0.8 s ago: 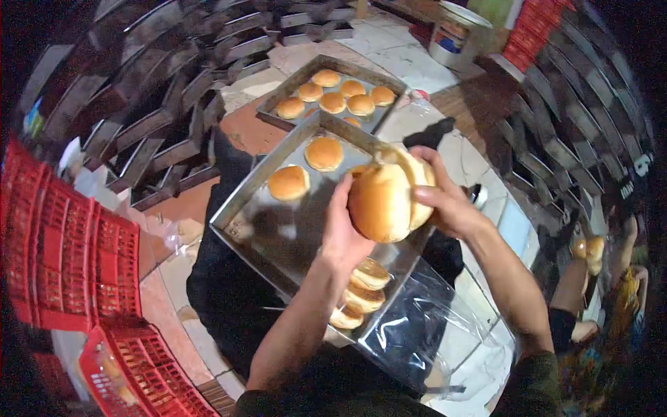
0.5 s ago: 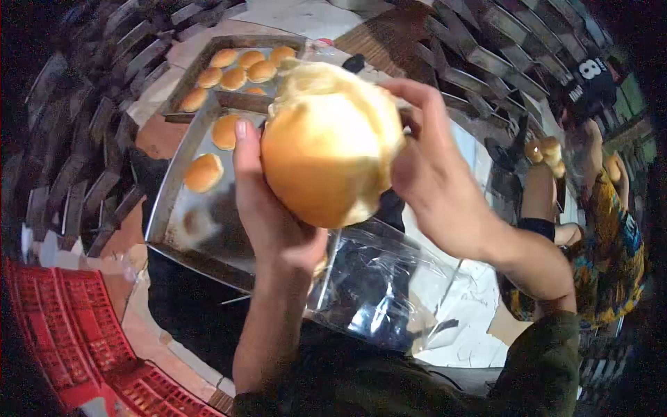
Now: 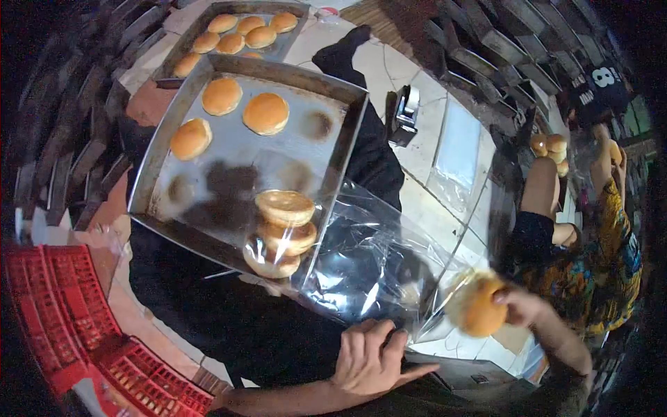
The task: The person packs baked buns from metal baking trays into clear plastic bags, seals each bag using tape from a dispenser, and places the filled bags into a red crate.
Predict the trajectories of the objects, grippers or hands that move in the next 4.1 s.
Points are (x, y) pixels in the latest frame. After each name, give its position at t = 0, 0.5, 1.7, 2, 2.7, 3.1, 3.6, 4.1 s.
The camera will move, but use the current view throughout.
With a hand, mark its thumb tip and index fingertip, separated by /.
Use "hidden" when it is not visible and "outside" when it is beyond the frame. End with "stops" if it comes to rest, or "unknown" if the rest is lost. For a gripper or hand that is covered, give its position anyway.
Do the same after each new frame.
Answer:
stack of golden buns: (477, 303) (322, 217) (257, 162) (263, 153) (252, 169) (259, 159) stops
clear plastic bag: (360, 266) (348, 239) (344, 173) (334, 175) (325, 193) (337, 188) (341, 191) (345, 194)
row of three golden buns: (281, 234) (281, 234) (256, 222) (267, 227) (228, 230) (222, 211) (229, 202) (219, 211)
left hand: (430, 360)/(404, 328) (399, 331)/(399, 317) (255, 171)/(258, 166) (259, 176)/(267, 180) (413, 243)/(422, 218) (208, 200)/(206, 199) (225, 180)/(233, 192) (230, 133)/(227, 137)
right hand: (496, 294)/(474, 279) (326, 245)/(343, 193) (279, 186)/(261, 149) (283, 176)/(273, 139) (261, 187)/(266, 145) (288, 218)/(282, 183) (258, 205)/(261, 191) (278, 182)/(299, 157)

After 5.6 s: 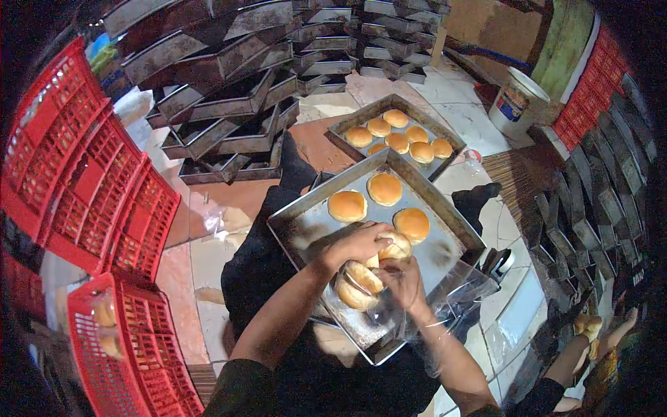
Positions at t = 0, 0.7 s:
left hand: (391, 238)/(392, 226) (394, 245)/(377, 216)

